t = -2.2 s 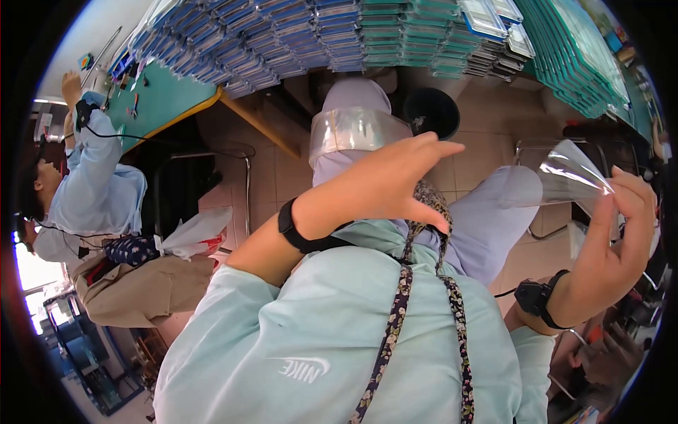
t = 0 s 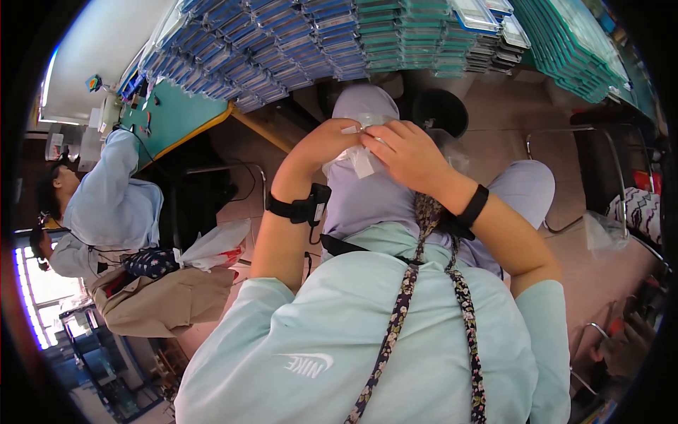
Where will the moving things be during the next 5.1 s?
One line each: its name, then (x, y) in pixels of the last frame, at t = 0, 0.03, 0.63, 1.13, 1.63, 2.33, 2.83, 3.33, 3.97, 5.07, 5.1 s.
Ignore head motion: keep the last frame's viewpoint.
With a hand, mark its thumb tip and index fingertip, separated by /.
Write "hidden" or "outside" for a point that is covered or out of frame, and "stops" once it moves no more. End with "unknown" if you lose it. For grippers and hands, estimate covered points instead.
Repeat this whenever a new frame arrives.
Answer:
stack of clear plastic bags: (363, 152) (362, 150) (363, 132) (360, 126) (358, 135) (367, 135) (374, 137) (381, 138) (367, 142) stops
single clear plastic bag: hidden hidden hidden hidden hidden (324, 134) (307, 163) (308, 171) hidden hidden hidden
left hand: (368, 137)/(365, 143) (368, 137)/(364, 143) (351, 136)/(339, 140) (351, 137)/(344, 137) (343, 131)/(333, 137) (307, 127)/(306, 130) (285, 166)/(284, 168) (292, 192)/(288, 193) (343, 128)/(338, 118) (359, 135)/(343, 121) (359, 136)/(342, 122)
right hand: (385, 158)/(370, 139) (384, 154)/(372, 140) (388, 145)/(376, 139) (366, 146)/(353, 133) (361, 156)/(345, 120) (360, 163)/(348, 123) unknown

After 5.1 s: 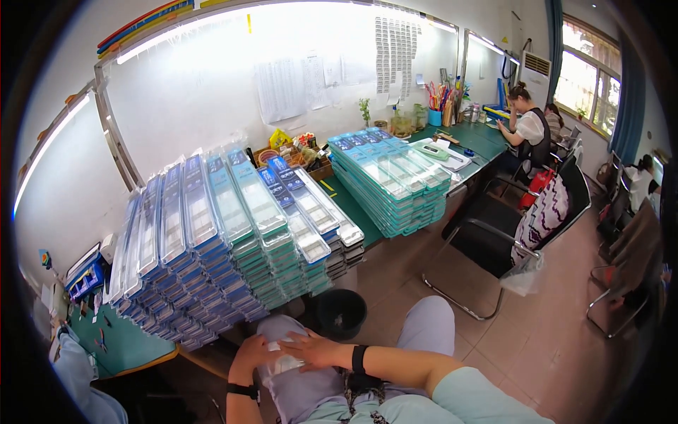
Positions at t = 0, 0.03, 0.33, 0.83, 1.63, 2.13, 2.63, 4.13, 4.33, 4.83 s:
stack of clear plastic bags: (288, 358) (288, 359) (287, 357) (287, 358) (299, 342) (335, 366) (348, 359) (323, 368) (328, 375) (332, 366)
left hand: (281, 356)/(266, 348) (282, 356)/(266, 350) (283, 353)/(269, 346) (283, 355)/(276, 350) (302, 338)/(277, 331) (332, 403)/(324, 341) (337, 385)/(318, 335) (312, 390)/(327, 361) (311, 401)/(330, 369) (318, 391)/(331, 360)
right hand: (304, 370)/(282, 349) (305, 371)/(282, 350) (308, 366)/(289, 349) (307, 368)/(295, 352) (310, 335)/(308, 319) (333, 359)/(340, 338) (335, 352)/(349, 337) (352, 350)/(332, 341) (353, 353)/(339, 336) (354, 347)/(343, 325)

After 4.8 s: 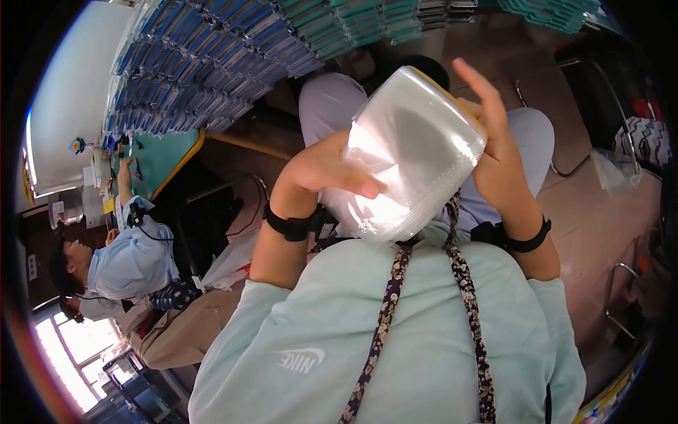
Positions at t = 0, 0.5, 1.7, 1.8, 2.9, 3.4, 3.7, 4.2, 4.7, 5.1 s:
stack of clear plastic bags: (405, 157) (407, 163) (469, 78) (469, 79) (501, 52) (488, 60) (477, 76) (461, 119) (340, 87) (306, 111)
left hand: (373, 198)/(403, 145) (390, 192)/(407, 164) (449, 110)/(454, 53) (448, 86)/(448, 37) (467, 119)/(452, 26) (434, 108)/outside (464, 100)/(443, 17) (453, 174)/(466, 118) (339, 80)/(334, 54) (271, 87)/(276, 67)
right hand: (450, 134)/(441, 91) (448, 134)/(448, 103) outside (539, 3)/outside outside (514, 40)/(524, 23) (489, 55)/(498, 16) (490, 102)/(522, 55) (400, 121)/(388, 71) (356, 144)/(352, 116)

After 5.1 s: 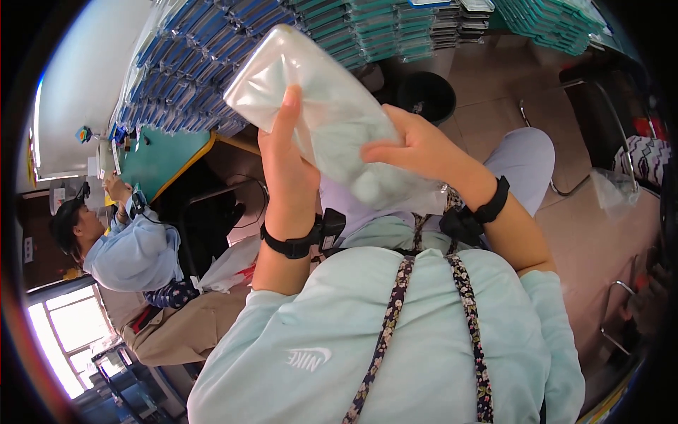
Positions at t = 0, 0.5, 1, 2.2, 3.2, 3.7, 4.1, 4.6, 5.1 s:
stack of clear plastic bags: (323, 122) (329, 139) (351, 155) (357, 162) (188, 35) outside (207, 73) stops
left hand: (293, 96)/(296, 77) (281, 111)/(294, 96) (277, 129)/(290, 115) (302, 145)/(297, 133) unknown
right hand: (368, 158)/(365, 130) (384, 181)/(368, 158) (403, 177)/(400, 173) (420, 155)/(412, 150) (129, 2)/outside outside outside (305, 171)/(297, 146) (305, 148)/(285, 121)

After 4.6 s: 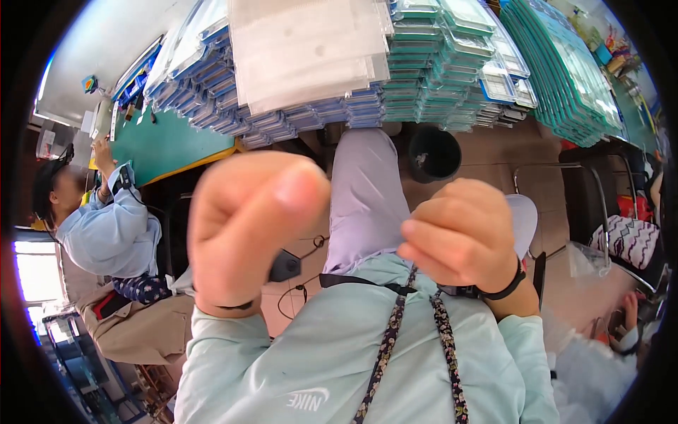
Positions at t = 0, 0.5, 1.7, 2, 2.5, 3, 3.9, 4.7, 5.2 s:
left hand: (292, 176)/(262, 239) (327, 135)/(405, 155) (375, 199)/(360, 176) (380, 189)/(352, 158) (389, 187)/(361, 154) unknown
right hand: (394, 244)/(411, 230) (372, 208)/(370, 182) (450, 167)/(454, 164) (448, 160)/(451, 160) (453, 150)/(458, 149) (450, 145)/(451, 134) (443, 155)/(441, 141) (452, 149)/(452, 136) (463, 151)/(463, 147)

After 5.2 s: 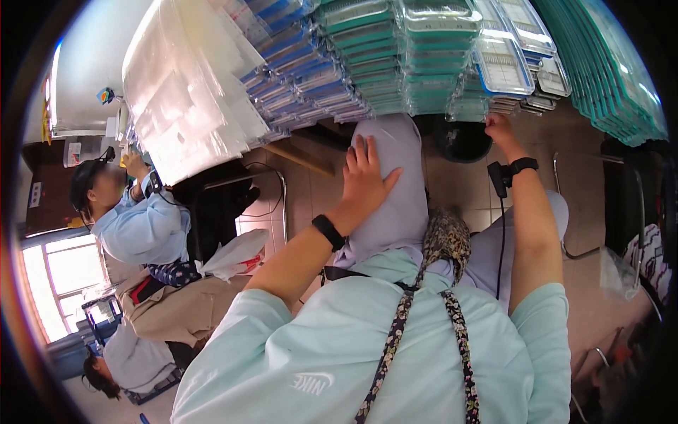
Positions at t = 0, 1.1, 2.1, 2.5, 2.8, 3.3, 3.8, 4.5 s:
thin clear plastic strip: hidden hidden (483, 202) (455, 152) (443, 133) (444, 133) (445, 137) hidden
left hand: (397, 172)/(368, 138) (493, 226)/(503, 213) (466, 194)/(462, 190) (461, 158)/(457, 155) (437, 130)/(433, 129) (440, 132)/(435, 128) (445, 138)/(443, 128) (439, 143)/(438, 136)
right hand: (488, 130)/(488, 126) (464, 228)/(468, 215) (503, 213)/(501, 215) (539, 220)/(537, 222) (547, 248)/(542, 251) (555, 240)/(552, 243) (555, 234)/(551, 237) (553, 232)/(550, 235)

